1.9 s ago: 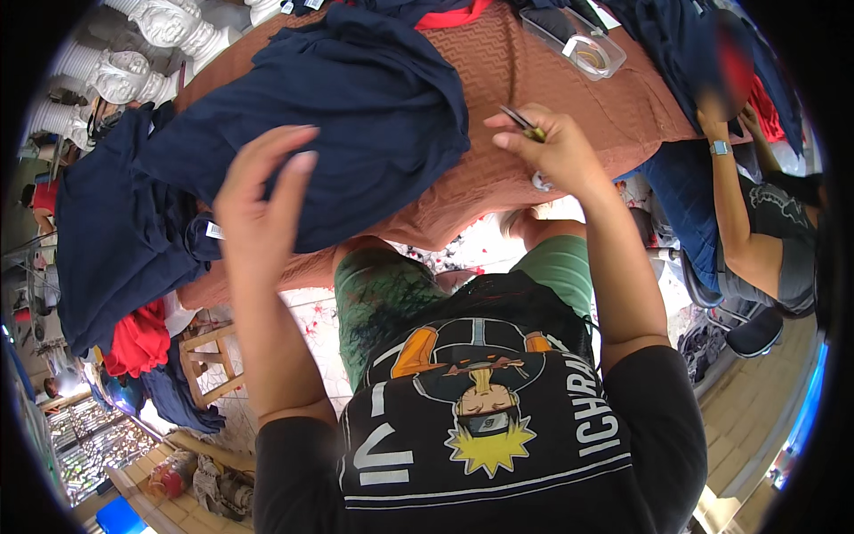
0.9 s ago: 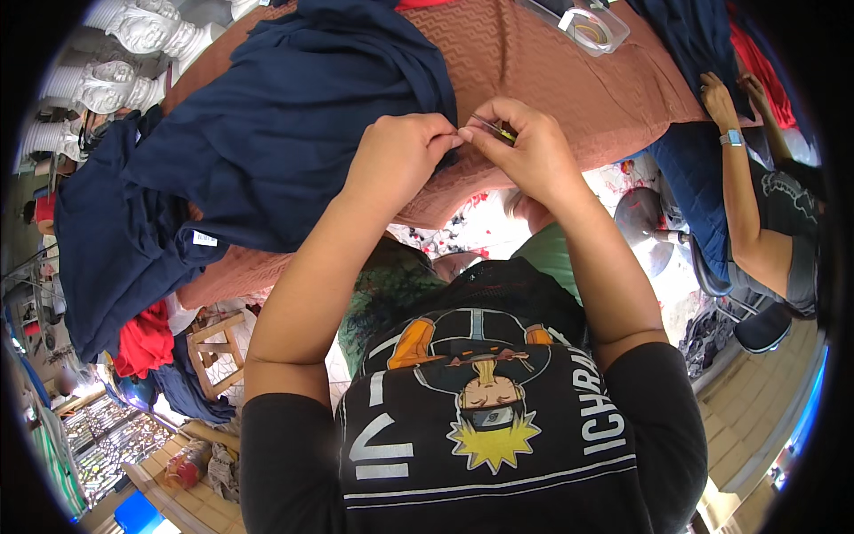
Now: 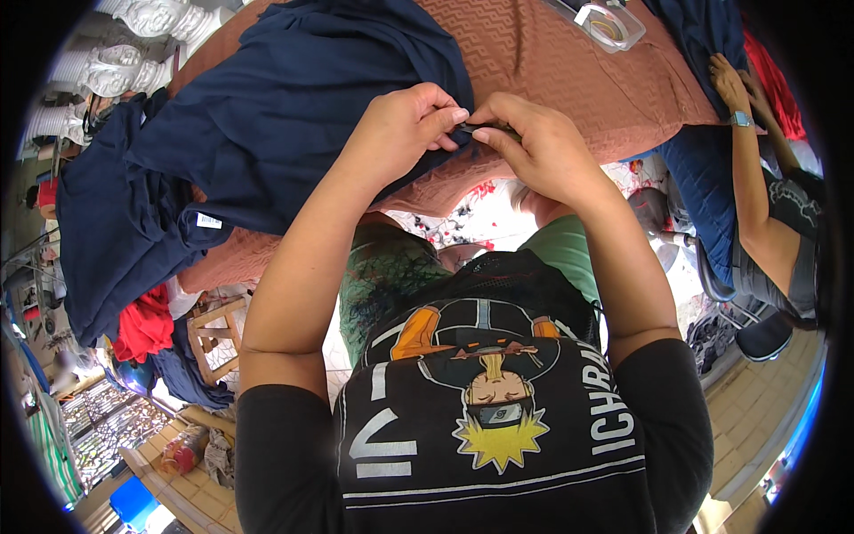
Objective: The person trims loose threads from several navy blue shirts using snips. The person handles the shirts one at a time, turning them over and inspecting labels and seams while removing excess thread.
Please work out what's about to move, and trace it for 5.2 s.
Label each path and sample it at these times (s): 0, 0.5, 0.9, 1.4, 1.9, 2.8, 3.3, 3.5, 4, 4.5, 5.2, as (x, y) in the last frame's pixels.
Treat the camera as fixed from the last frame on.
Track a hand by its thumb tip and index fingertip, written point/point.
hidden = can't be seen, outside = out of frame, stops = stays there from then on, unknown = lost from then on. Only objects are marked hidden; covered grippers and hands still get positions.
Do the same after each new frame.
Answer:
navy blue T-shirt: (310, 109) (306, 92) (310, 121) (322, 118) (321, 118) (315, 120) (308, 127) (310, 129) (315, 132) (308, 138) (308, 117)
yellow and black thread snips: (491, 128) (533, 119) (503, 135) (513, 137) (509, 135) (496, 134) (497, 155) (501, 158) (465, 187) (517, 147) (503, 112)
left hand: (463, 113)/(455, 120) (381, 126)/(405, 150) (433, 158)/(434, 131) (422, 177)/(423, 177) (452, 133)/(449, 127) (425, 189)/(427, 211) (431, 190)/(429, 170) (420, 191)/(418, 183) (427, 198)/(429, 187) (307, 290)/(336, 260) (453, 142)/(459, 108)
right hand: (481, 134)/(482, 121) (505, 120)/(492, 94) (484, 145)/(483, 130) (490, 141)/(492, 135) (485, 139)/(488, 135) (495, 146)/(501, 128) (496, 159)/(469, 125) (481, 171)/(485, 139) (459, 197)/(462, 176) (489, 152)/(500, 125) (473, 118)/(475, 130)

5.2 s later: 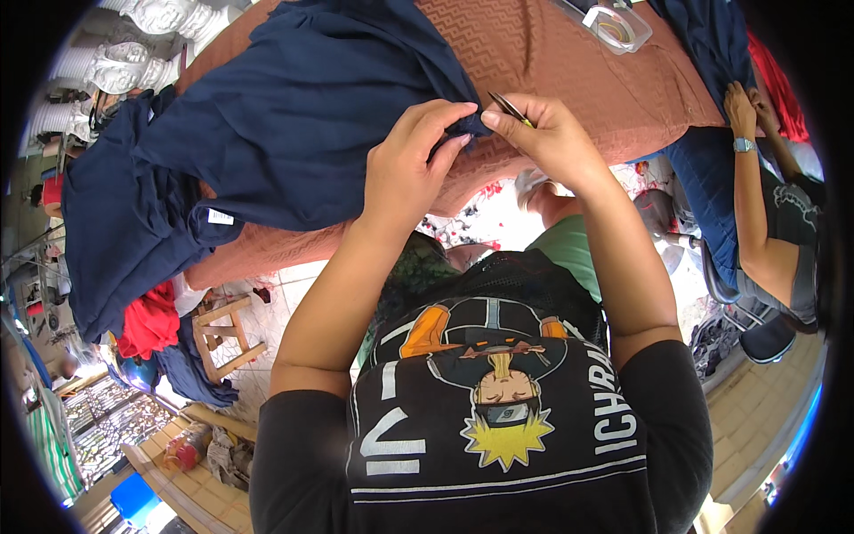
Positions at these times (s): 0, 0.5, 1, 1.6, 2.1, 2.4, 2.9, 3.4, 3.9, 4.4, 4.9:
yellow and black thread snips: (512, 111) (502, 123) (496, 167) (491, 158) (510, 136) (510, 152) (516, 162) (500, 167) (499, 181) (499, 167) (509, 167)
left hand: (463, 141)/(469, 107) (459, 141)/(458, 125) (446, 132)/(447, 126) (472, 174)/(470, 164) (468, 140)/(461, 129) (456, 140)/(457, 148) (448, 169)/(453, 147) (446, 163)/(443, 154) (445, 151)/(451, 151) (470, 181)/(460, 188) (463, 173)/(468, 145)
right hand: (483, 117)/(484, 129) (478, 132)/(484, 122) (487, 177)/(488, 156) (494, 175)/(499, 153) (490, 144)/(480, 114) (496, 160)/(497, 142) (503, 160)/(504, 142) (494, 160)/(495, 148) (490, 180)/(490, 162) (482, 174)/(493, 156) (490, 178)/(492, 147)

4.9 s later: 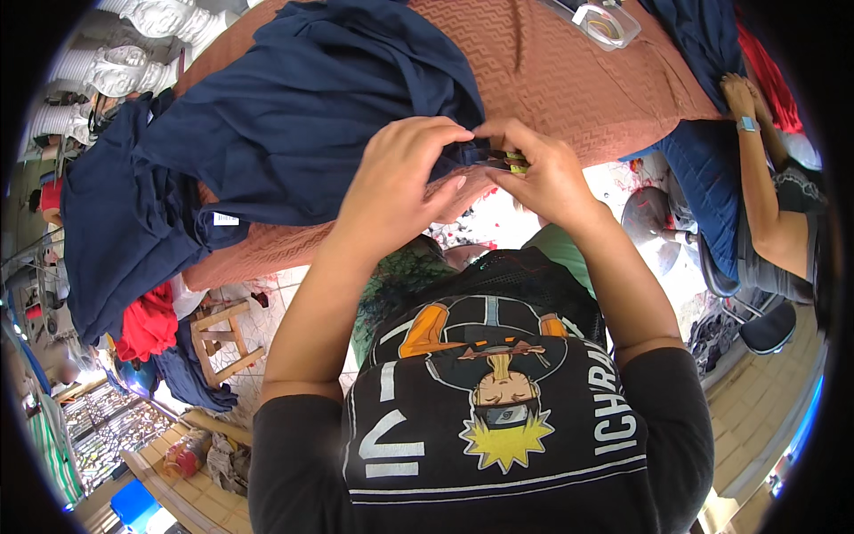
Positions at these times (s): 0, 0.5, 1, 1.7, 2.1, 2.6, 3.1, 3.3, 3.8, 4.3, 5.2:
navy blue T-shirt: (320, 113) (324, 117) (324, 117) (338, 122) (358, 99) (323, 103) (381, 92) (387, 79) outside (388, 72) (403, 97)
yellow and black thread snips: (504, 162) (528, 144) (537, 144) (498, 109) (532, 17) (514, 53) outside hidden hidden (672, 110) (486, 135)
left hand: (459, 166)/(464, 139) (463, 162)/(464, 158) (474, 164)/(472, 128) (352, 28)/(357, 5) (372, 1)/(374, 6) (448, 36)/(417, 28) outside (484, 32)/(449, 21) outside (337, 212)/(312, 151) (432, 145)/(425, 136)
right hand: (485, 173)/(487, 142) (497, 148)/(498, 153) (510, 157)/(507, 126) (472, 122)/(474, 89) (493, 10)/(501, 14) (486, 54)/(497, 54) outside unknown

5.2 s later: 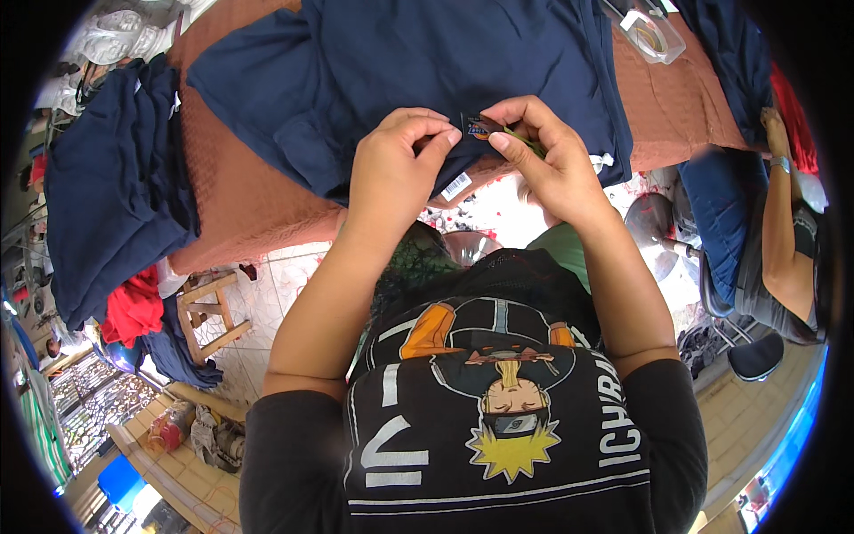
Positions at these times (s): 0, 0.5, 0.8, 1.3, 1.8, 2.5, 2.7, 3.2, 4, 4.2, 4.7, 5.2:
navy blue T-shirt: (427, 80) (427, 82) (430, 84) (431, 84) (430, 74) (429, 57) (431, 54) (442, 48) (428, 56) (432, 60) (451, 64) (433, 65)
yellow and black thread snips: (518, 136) (499, 146) (543, 129) (563, 150) (592, 74) (493, 88) (489, 91) (520, 81) (478, 94) (479, 88) (599, 69) (694, 96)
left hand: (454, 137)/(446, 125) (464, 147)/(462, 142) (405, 197)/(387, 199) (357, 126)/(362, 112) (382, 74)/(372, 60) (438, 78)/(436, 79) (436, 77)/(437, 79) (432, 79)/(436, 79) (441, 86)/(436, 83) (452, 124)/(445, 130) (410, 48)/(403, 24) (411, 139)/(398, 94)
right hand: (490, 139)/(489, 122) (485, 154)/(489, 134) (518, 138)/(525, 114) (555, 152)/(547, 123) (564, 77)/(584, 53) (483, 92)/(483, 77) (479, 96)/(478, 80) (501, 89)/(501, 66) (478, 101)/(476, 87) (491, 98)/(487, 80) (584, 69)/(591, 55) (678, 73)/(679, 63)

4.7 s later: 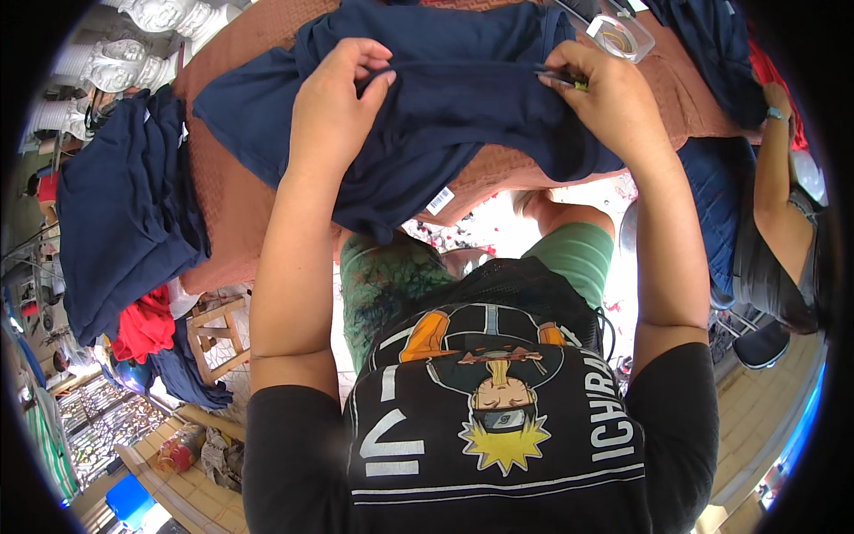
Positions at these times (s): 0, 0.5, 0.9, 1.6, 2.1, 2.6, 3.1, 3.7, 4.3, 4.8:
navy blue T-shirt: (427, 91) (415, 92) (422, 98) (416, 111) (411, 114) (411, 115) (400, 103) (404, 110) (406, 110) (433, 165)
yellow and black thread snips: (564, 79) (661, 89) (619, 103) (541, 170) (499, 175) (478, 174) (509, 143) (513, 155) (487, 173) (567, 129)
left hand: (391, 79)/(383, 58) (395, 162)/(380, 122) (396, 132)/(379, 111) (427, 193)/(418, 160) (414, 173)/(412, 177) (416, 177)/(422, 176) (454, 141)/(453, 147) (460, 162)/(462, 162) (460, 158)/(462, 158) (350, 241)/(377, 218)
right hand: (550, 80)/(555, 66) (643, 70)/(644, 60) (591, 92)/(586, 78) (519, 175)/(525, 164) (480, 185)/(482, 163) (452, 186)/(455, 159) (470, 155)/(465, 160) (492, 163)/(493, 141) (485, 183)/(486, 169) (545, 137)/(544, 117)

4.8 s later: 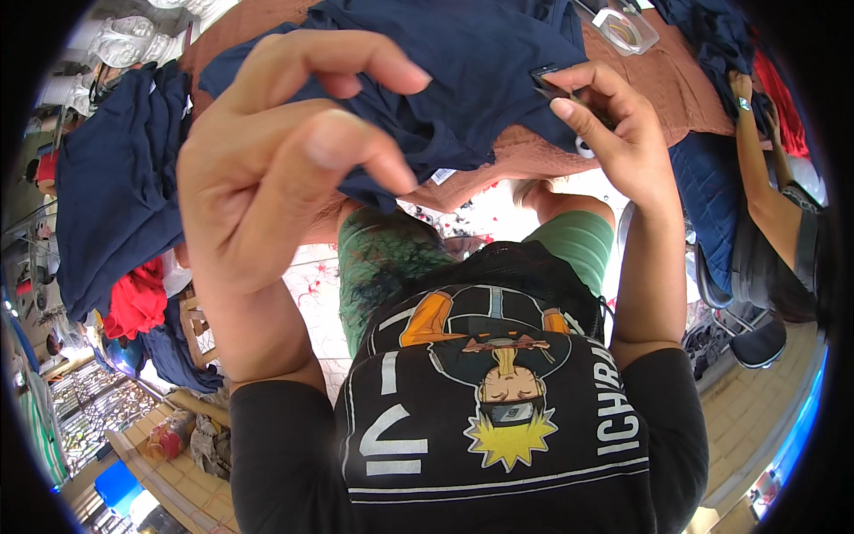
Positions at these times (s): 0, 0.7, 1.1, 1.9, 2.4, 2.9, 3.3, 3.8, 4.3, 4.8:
navy blue T-shirt: (447, 93) (427, 87) (429, 85) (428, 88) (413, 88) (409, 87) (405, 87) (410, 87) (416, 84) (421, 84)
yellow and black thread snips: (571, 101) (514, 135) (494, 137) (518, 115) (518, 134) (497, 121) (527, 146) (527, 135) (516, 141) (508, 126)
left hand: (362, 143)/(384, 156) (466, 173)/(482, 139) (438, 152)/(453, 113) (465, 143)/(465, 134) (461, 126)/(462, 127) (467, 136)/(472, 135) (461, 117)/(460, 123) (465, 120)/(463, 127) (464, 119)/(464, 126) (476, 162)/(481, 140)
right hand: (550, 108)/(549, 89) (502, 143)/(485, 119) (480, 142)/(475, 127) (496, 120)/(485, 114) (492, 144)/(491, 132) (492, 123)/(487, 102) (495, 154)/(496, 149) (497, 137)/(496, 144) (484, 149)/(491, 141) (488, 127)/(495, 123)

